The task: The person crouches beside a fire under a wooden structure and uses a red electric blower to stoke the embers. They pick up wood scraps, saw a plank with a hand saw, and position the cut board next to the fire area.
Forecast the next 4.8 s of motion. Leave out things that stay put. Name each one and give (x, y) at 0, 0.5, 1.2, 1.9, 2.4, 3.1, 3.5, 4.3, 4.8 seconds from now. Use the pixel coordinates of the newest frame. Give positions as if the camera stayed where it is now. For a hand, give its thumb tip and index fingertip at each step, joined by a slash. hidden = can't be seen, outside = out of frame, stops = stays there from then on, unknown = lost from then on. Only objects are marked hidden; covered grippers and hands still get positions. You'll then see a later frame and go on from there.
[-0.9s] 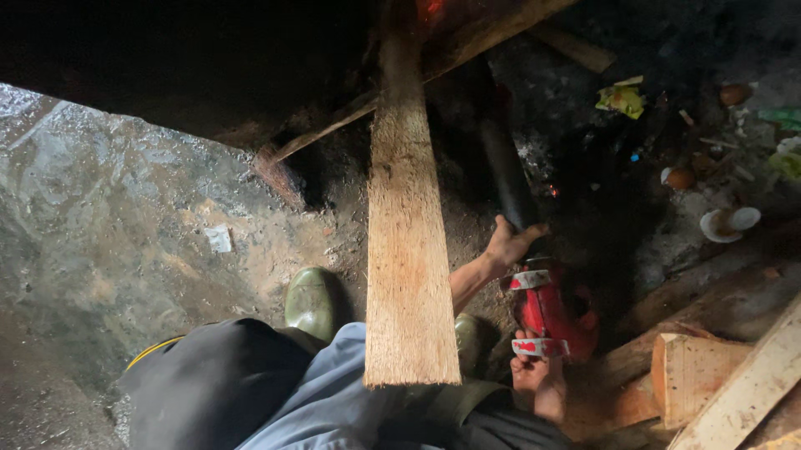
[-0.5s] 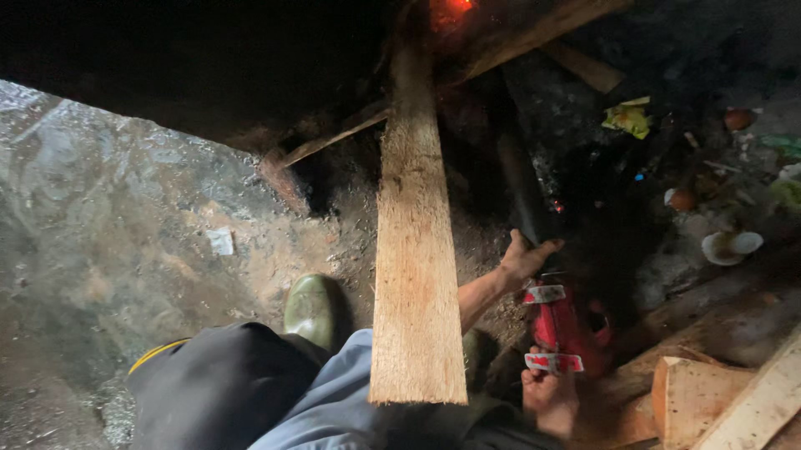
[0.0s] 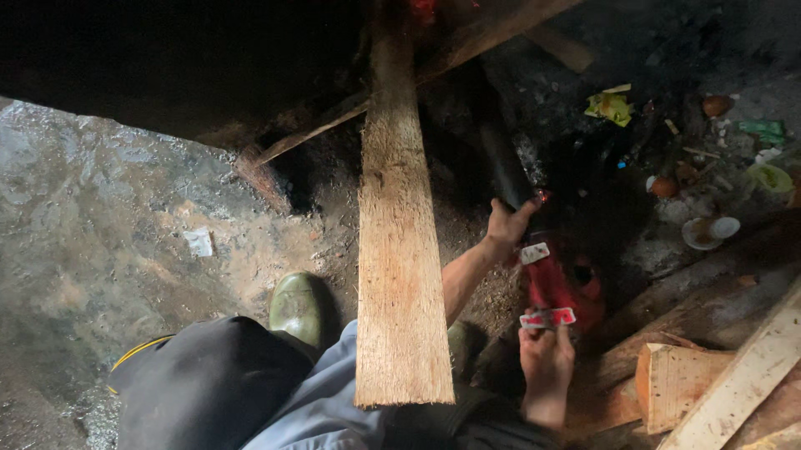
red electric blower with black nozzle: (552, 273) (547, 271) (545, 286) (541, 291) (540, 298) (531, 303) (532, 301) (528, 292) (528, 294)
left hand: (549, 190)/(512, 191) (545, 190)/(516, 187) (538, 218)/(507, 210) (532, 217)/(510, 215) (520, 232)/(495, 230) (510, 240)/(491, 233) (512, 243)/(492, 232) (505, 230)/(489, 220) (505, 234)/(487, 224)
right hand: (544, 319)/(543, 311) (536, 318)/(536, 303) (516, 344)/(522, 332) (547, 334)/(527, 322) (525, 342)/(517, 331) (511, 346)/(507, 334) (511, 346)/(510, 331) (500, 334)/(498, 320) (502, 338)/(502, 321)

